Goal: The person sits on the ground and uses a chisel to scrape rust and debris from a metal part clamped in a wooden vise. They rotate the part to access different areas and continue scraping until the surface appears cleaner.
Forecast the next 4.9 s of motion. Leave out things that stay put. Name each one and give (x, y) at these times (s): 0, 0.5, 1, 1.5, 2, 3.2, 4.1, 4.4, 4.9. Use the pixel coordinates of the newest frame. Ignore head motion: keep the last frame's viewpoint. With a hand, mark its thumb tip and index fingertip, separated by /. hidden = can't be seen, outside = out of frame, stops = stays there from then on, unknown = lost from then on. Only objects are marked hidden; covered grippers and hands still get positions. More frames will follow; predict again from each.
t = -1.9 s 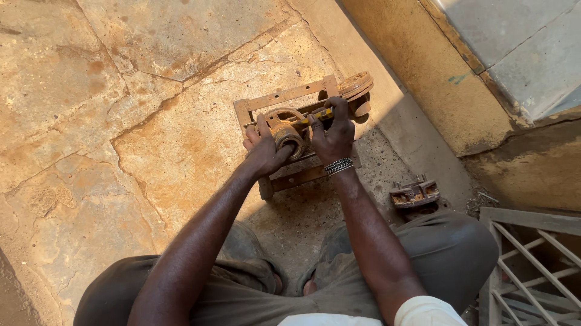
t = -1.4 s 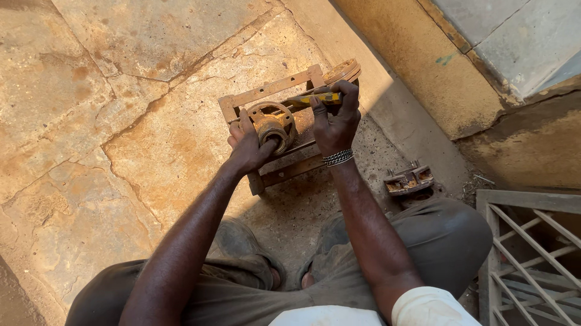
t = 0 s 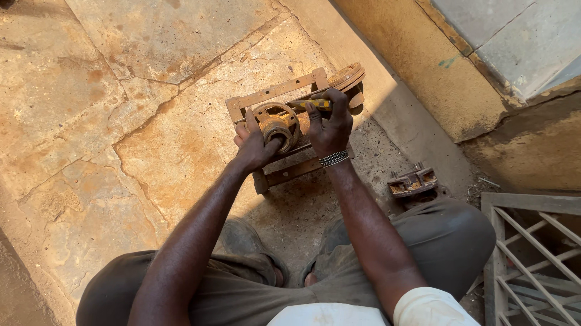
yellow chisel: (310, 105) (306, 110) (305, 112) (311, 104) (307, 113) (312, 112) (309, 118) (318, 108) (313, 95)
left hand: (277, 146)/(245, 115) (279, 145)/(246, 114) (278, 144)/(246, 112) (278, 144)/(246, 113) (278, 143)/(247, 111) (278, 142)/(246, 111) (288, 156)/(272, 106) (278, 155)/(280, 126) (295, 153)/(274, 129)
right hand: (305, 104)/(318, 95) (304, 105)/(317, 94) (306, 107)/(318, 96) (309, 106)/(320, 95) (306, 106)/(318, 95) (309, 111)/(323, 107) (310, 112)/(320, 108) (324, 100)/(334, 97) (321, 92)/(336, 88)

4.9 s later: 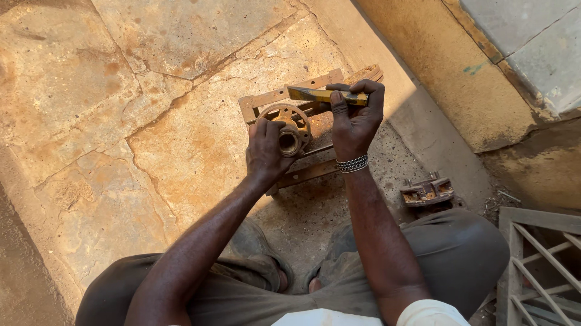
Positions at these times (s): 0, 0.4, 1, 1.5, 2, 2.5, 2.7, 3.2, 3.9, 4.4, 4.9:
yellow chisel: (327, 96) (305, 114) (308, 121) (314, 110) (312, 121) (308, 121) (318, 110) (307, 118) (324, 106) (319, 116) (315, 120)
left hand: (303, 154)/(283, 128) (305, 157)/(259, 111) (306, 163)/(257, 117) (305, 163)/(257, 117) (305, 163)/(261, 116) (303, 162)/(259, 115) (303, 162)/(258, 117) (302, 160)/(273, 121) (302, 158)/(255, 113) (303, 156)/(265, 115) (304, 156)/(275, 118)
right hand: (336, 93)/(352, 90) (313, 109)/(326, 104) (310, 121)/(323, 119) (315, 117)/(328, 115) (314, 116)/(325, 113) (314, 116)/(325, 114) (318, 116)/(329, 114) (309, 113)/(318, 111) (323, 113)/(333, 111) stops

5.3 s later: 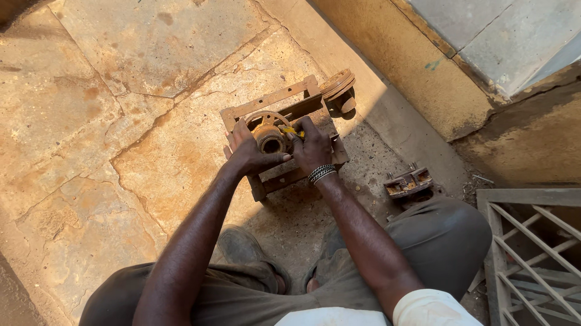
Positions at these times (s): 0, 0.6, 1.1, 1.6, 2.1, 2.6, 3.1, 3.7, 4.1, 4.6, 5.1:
yellow chisel: (290, 131) (296, 132) (303, 131) (307, 144) (317, 154) (322, 151) (320, 127) (302, 118) (314, 120) (294, 117) (284, 127)
rusty round flanged metal part: (269, 137) (269, 139) (276, 139) (281, 139) (281, 139) (281, 139) (281, 139) (276, 145) (280, 146) (280, 149) (284, 149)
left hand: (288, 161)/(239, 121) (286, 166)/(240, 122) (265, 171)/(249, 120) (203, 175)/(198, 144) (193, 274)/(198, 271) (221, 271)/(220, 269) (204, 125)/(184, 97) (277, 175)/(268, 136) (281, 168)/(264, 125) (280, 174)/(265, 128) (281, 162)/(265, 139)
right hand: (292, 128)/(299, 123) (299, 124)/(308, 118) (297, 129)/(307, 119) (301, 141)/(305, 137) (307, 155)/(318, 141) (308, 147)/(315, 147) (304, 127)/(315, 130) (291, 120)/(305, 109) (311, 123)/(320, 115) (294, 122)/(306, 109) (290, 127)/(292, 114)

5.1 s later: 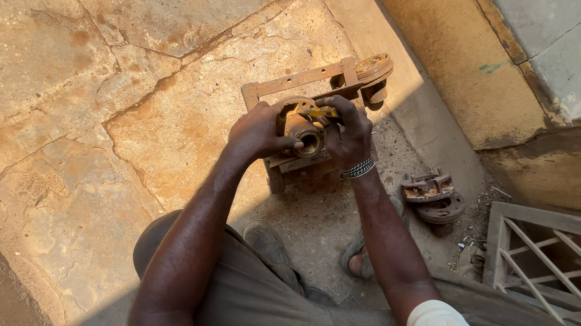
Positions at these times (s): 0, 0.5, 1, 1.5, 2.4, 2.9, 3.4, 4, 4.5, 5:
yellow chisel: (317, 112) (314, 116) (339, 111) (345, 118) (330, 118) (316, 114) (318, 122) (317, 122) (367, 124) (382, 112)
rusty round flanged metal part: (300, 129) (297, 128) (291, 127) (289, 132) (288, 132) (294, 127) stops
left hand: (302, 149)/(285, 119) (298, 148)/(281, 127) (292, 147)/(281, 114) (293, 149)/(280, 112) (289, 149)/(278, 111) (292, 151)/(279, 118) (292, 152)/(283, 119) (285, 163)/(296, 122) (304, 155)/(313, 128) (315, 157)/(302, 122)
right hand: (322, 112)/(330, 100) (320, 118)/(332, 106) (342, 112)/(363, 95) (341, 119)/(357, 104) (331, 118)/(345, 106) (320, 110)/(324, 96) (321, 111)/(328, 96) (327, 116)/(332, 105) (373, 112)/(391, 104) (382, 106)/(399, 101)

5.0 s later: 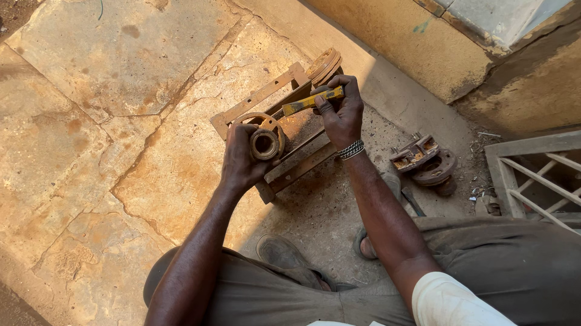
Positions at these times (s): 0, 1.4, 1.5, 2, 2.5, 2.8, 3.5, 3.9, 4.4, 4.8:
yellow chisel: (313, 101) (344, 164) stops
rusty round flanged metal part: (261, 139) (260, 156) (257, 157) (248, 165) (260, 163) (263, 163) (263, 150) (267, 146) stops
long blue chisel: (414, 204) (414, 204) (414, 205) (412, 214) (411, 224) (357, 147) (348, 113) (306, 129) (290, 150) (291, 150)
left hand: (281, 160)/(256, 132) (269, 182)/(269, 150) (267, 183)/(266, 150) (258, 193)/(258, 153) (271, 195)/(270, 151) (271, 182)/(268, 152) (272, 166)/(269, 142) (276, 174)/(266, 134) (268, 173)/(251, 118) (279, 180)/(249, 119)
right hand: (318, 95)/(329, 85) (395, 196)/(396, 198) (405, 203)/(407, 204) (385, 212)/(389, 206) (377, 205)/(379, 204) (428, 124)/(433, 117) (358, 84)/(347, 83) (296, 125)/(307, 111) (282, 143)/(289, 137) (288, 133)/(294, 136)

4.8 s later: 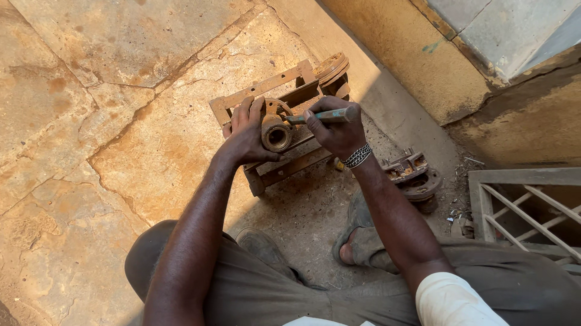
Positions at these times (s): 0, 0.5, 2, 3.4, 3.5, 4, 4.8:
yellow chisel: (339, 165) (339, 165) (345, 149) (295, 106) (300, 104) stops
long blue chisel: (320, 117) (305, 116) (287, 220) stops
left hand: (280, 162)/(261, 97) (285, 160)/(261, 97) (280, 153)/(286, 118) (288, 159)/(257, 96) stops
right hand: (305, 111)/(309, 115) (293, 122)/(298, 120) (328, 165)/(350, 149) (281, 103)/(287, 97) (284, 104)/(289, 98) (292, 100)/(301, 93) (286, 100)/(294, 90)

